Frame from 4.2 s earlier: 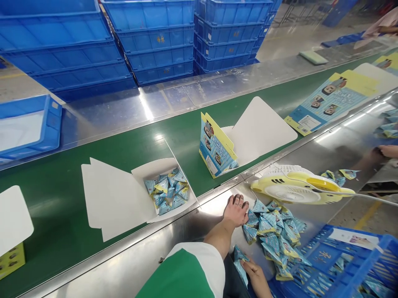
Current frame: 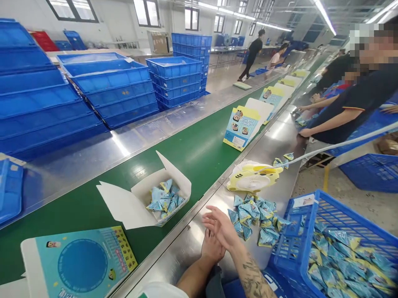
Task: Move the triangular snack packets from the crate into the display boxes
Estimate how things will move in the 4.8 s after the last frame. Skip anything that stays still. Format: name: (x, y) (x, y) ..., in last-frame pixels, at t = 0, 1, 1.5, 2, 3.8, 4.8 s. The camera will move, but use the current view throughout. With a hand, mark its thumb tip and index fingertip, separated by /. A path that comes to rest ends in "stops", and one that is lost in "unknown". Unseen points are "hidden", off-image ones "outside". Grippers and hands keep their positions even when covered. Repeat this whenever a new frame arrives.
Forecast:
right hand: (213, 210)/(209, 206) (321, 275)/(323, 276) unknown

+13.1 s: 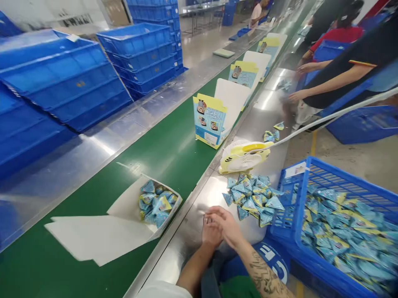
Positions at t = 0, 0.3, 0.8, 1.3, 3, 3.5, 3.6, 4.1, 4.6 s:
blue triangular snack packet: hidden (254, 211) (242, 218) (255, 105) hidden (280, 54) hidden hidden hidden
right hand: (212, 214)/(210, 209) (249, 212)/(255, 204) (244, 214)/(241, 214) (260, 97)/(259, 102) unknown

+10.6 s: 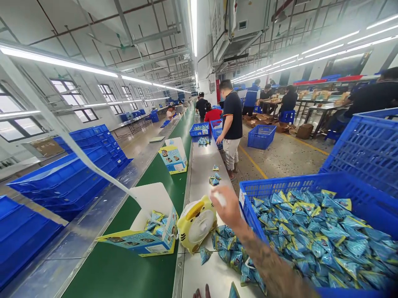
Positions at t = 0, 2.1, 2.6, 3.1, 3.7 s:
blue triangular snack packet: hidden hidden hidden (305, 236) (258, 242)

